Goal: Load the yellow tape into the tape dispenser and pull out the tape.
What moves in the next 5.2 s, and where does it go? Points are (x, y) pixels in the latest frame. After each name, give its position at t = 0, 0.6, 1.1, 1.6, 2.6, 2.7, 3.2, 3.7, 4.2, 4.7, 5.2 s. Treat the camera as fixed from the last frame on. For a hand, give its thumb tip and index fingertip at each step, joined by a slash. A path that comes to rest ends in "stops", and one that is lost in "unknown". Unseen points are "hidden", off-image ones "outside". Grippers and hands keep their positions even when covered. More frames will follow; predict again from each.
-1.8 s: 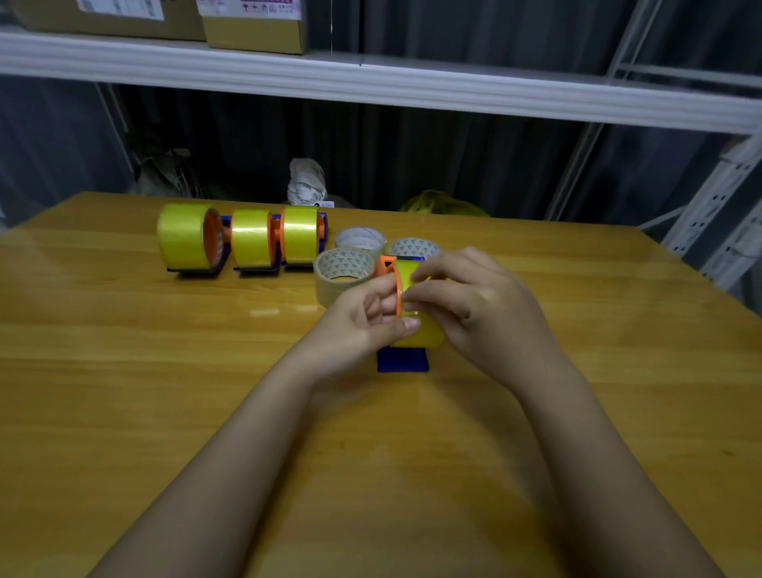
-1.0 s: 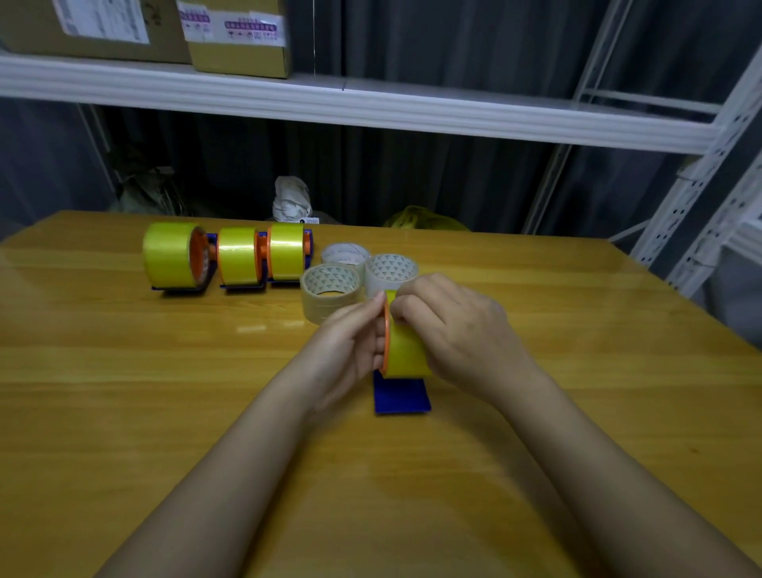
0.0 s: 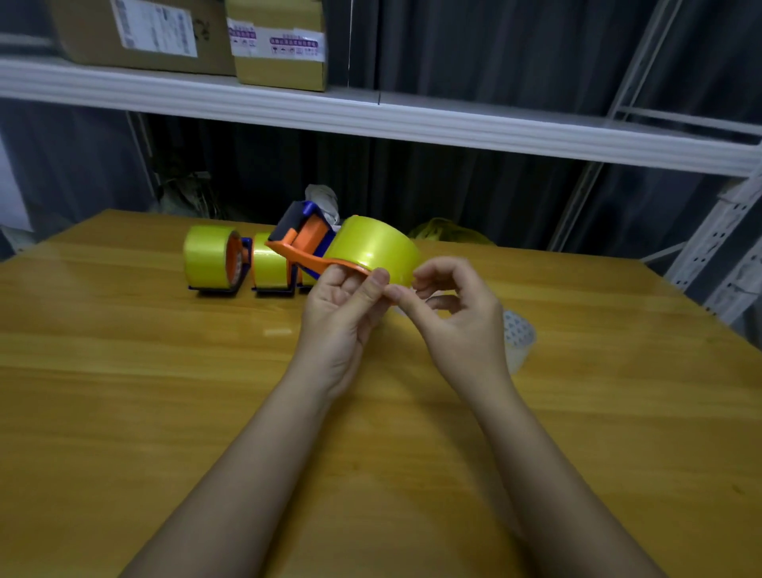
orange and blue tape dispenser: (324, 248) (295, 246) (301, 247) (321, 258) (319, 246) (322, 245) (320, 246) (316, 243) (318, 239) (319, 237) (366, 303)
yellow tape roll: (373, 253) (355, 256) (359, 259) (365, 269) (372, 262) (374, 262) (364, 263) (365, 262) (369, 259) (372, 259) (369, 268)
left hand: (384, 277)/(380, 253) (388, 279)/(371, 257) (388, 287)/(375, 258) (375, 276)/(376, 269) (396, 289)/(394, 278) (396, 291)/(395, 282) (367, 269)/(372, 258) (381, 273)/(378, 267) (388, 283)/(387, 275) (389, 286)/(390, 281) (338, 253)/(358, 247)
right hand: (389, 286)/(416, 276) (390, 286)/(392, 282) (392, 287)/(395, 291) (399, 290)/(401, 294) (398, 294)/(404, 297) (397, 295)/(404, 299) (407, 287)/(410, 289) (410, 279)/(403, 283) (414, 277)/(405, 289) (401, 285)/(399, 299) (411, 286)/(410, 308)

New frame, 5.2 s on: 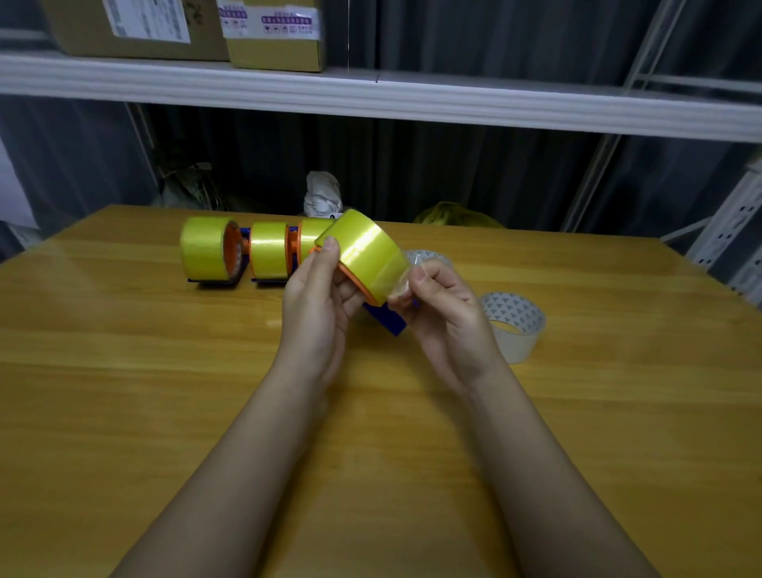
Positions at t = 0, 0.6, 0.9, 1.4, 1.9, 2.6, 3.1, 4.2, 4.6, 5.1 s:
orange and blue tape dispenser: (363, 292) (339, 262) (388, 240) (411, 245) (408, 235) (398, 251) (414, 266) (404, 291) (399, 278) (383, 238)
yellow tape roll: (364, 255) (361, 251) (403, 280) (410, 290) (395, 281) (391, 298) (385, 301) (373, 319) (379, 314) (383, 282)
left hand: (332, 239)/(354, 233) (340, 240)/(360, 237) (381, 265)/(403, 269) (384, 271)/(409, 279) (360, 251)/(386, 270) (357, 251)/(395, 264) (351, 249)/(382, 260) (353, 256)/(381, 275) (360, 256)/(385, 277) (342, 243)/(372, 267)
right hand: (408, 273)/(406, 296) (451, 272)/(441, 277) (428, 262)/(422, 233) (409, 293)/(427, 245) (376, 309)/(421, 237) (380, 291)/(406, 246) (420, 278)/(410, 244) (404, 308)/(393, 261) (412, 300)/(398, 249) (362, 311)/(404, 244)

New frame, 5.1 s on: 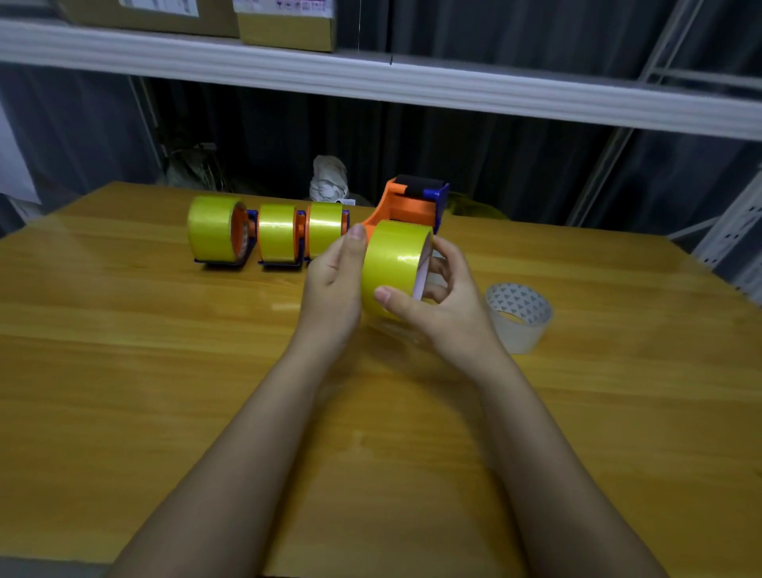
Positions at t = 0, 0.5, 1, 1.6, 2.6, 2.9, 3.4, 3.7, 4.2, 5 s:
orange and blue tape dispenser: (399, 224) (385, 227) (357, 222) (365, 220) (410, 241) (401, 237) (409, 235) (409, 237) (426, 241) (418, 255)
yellow tape roll: (396, 268) (403, 272) (419, 289) (419, 300) (429, 290) (422, 286) (419, 286) (417, 288) (412, 284) (408, 302)
left hand: (357, 227)/(386, 253) (336, 222)/(351, 261) (313, 217)/(333, 254) (330, 224)/(343, 264) (387, 250)/(411, 261) (374, 243)/(400, 263) (371, 242)/(410, 253) (365, 245)/(416, 247) (387, 247)/(428, 259) (414, 265)/(416, 297)
right hand: (375, 296)/(418, 231) (375, 323)/(424, 225) (397, 326)/(479, 206) (407, 312)/(497, 208) (438, 252)/(463, 234) (413, 284)/(424, 245) (393, 312)/(434, 247) (392, 309)/(433, 248) (389, 307)/(427, 243) (438, 270)/(431, 269)

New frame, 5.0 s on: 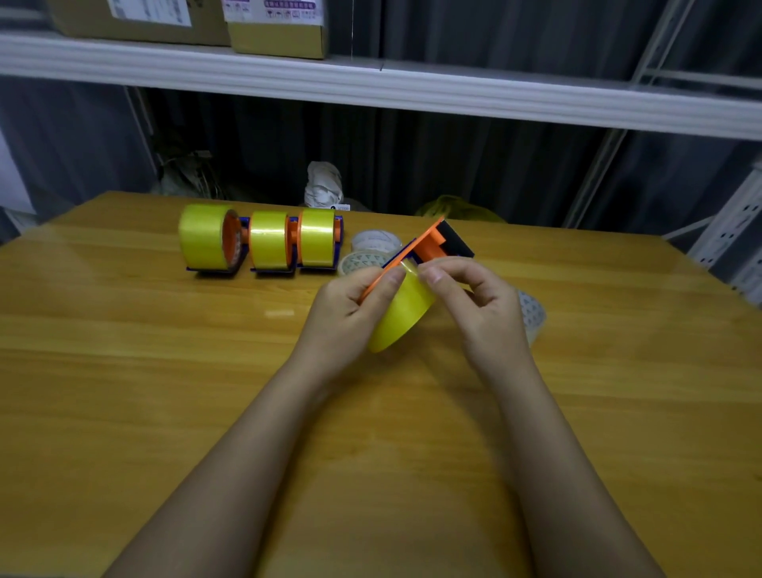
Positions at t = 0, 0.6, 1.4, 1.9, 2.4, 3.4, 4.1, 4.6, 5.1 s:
orange and blue tape dispenser: (405, 260) (414, 276) (410, 289) (407, 294) (413, 311) (406, 390) (414, 386) stops
yellow tape roll: (396, 307) (400, 317) (395, 329) (395, 331) (390, 329) (377, 367) (378, 365) stops
left hand: (401, 270)/(404, 302) (407, 278)/(381, 316) (409, 288)/(386, 325) (411, 290)/(396, 321) (405, 282)/(384, 323) (444, 378)/(411, 313) (436, 379)/(405, 316) (430, 366)/(405, 311) (407, 341)/(402, 311)
right hand: (426, 275)/(419, 274) (442, 282)/(446, 251) (446, 295)/(426, 298) (426, 297)/(415, 301) (427, 287)/(432, 291) (421, 322)/(433, 356) (457, 337)/(462, 351) (456, 326)/(458, 355) (468, 326)/(478, 354)

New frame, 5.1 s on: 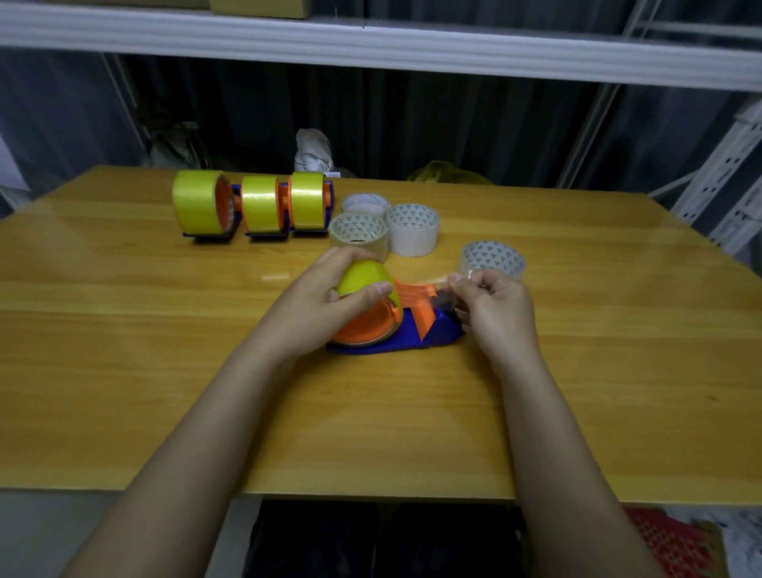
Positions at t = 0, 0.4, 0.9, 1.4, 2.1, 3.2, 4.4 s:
orange and blue tape dispenser: (399, 319) (395, 313) (387, 316) (387, 310) (389, 315) (392, 278) (390, 286)
yellow tape roll: (366, 304) (357, 297) (350, 299) (347, 302) (349, 300) (358, 282) (357, 290)
left hand: (390, 281)/(387, 258) (364, 270)/(366, 252) (433, 301)/(405, 244) (415, 326)/(386, 270) (419, 327)/(390, 266) (394, 297)/(371, 251) (404, 309)/(373, 253)
right hand: (450, 273)/(459, 297) (471, 275)/(461, 280) (463, 264)/(459, 272) (457, 262)/(466, 276) (475, 271)/(467, 274) (476, 265)/(482, 278) (464, 244)/(464, 263)

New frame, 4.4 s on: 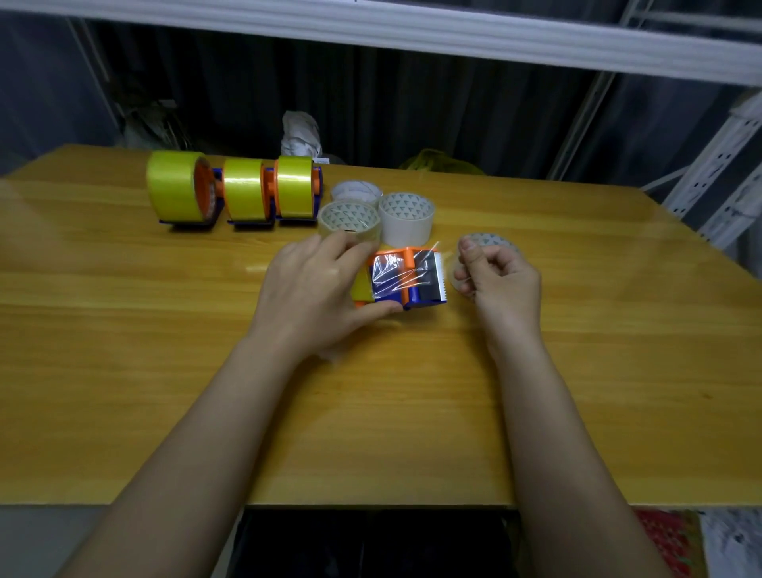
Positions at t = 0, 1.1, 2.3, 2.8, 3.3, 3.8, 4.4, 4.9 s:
orange and blue tape dispenser: (383, 279) (382, 271) (386, 259) (373, 249) (364, 251) stops
yellow tape roll: (349, 284) (342, 277) (350, 270) (332, 273) (320, 265) (313, 264) (313, 264) (307, 261)
left hand: (398, 304)/(366, 244) (396, 287)/(359, 234) (392, 261)/(370, 216) (424, 222)/(400, 160) (417, 221)/(402, 174) (412, 227)/(404, 175) (416, 228)/(401, 175) (425, 260)/(405, 173)
right hand: (461, 236)/(462, 256) (461, 241)/(466, 250) (457, 215)/(441, 221) (432, 199)/(419, 207) (423, 202)/(399, 208) (437, 198)/(432, 207) (411, 214)/(411, 201) (412, 231)/(410, 219)

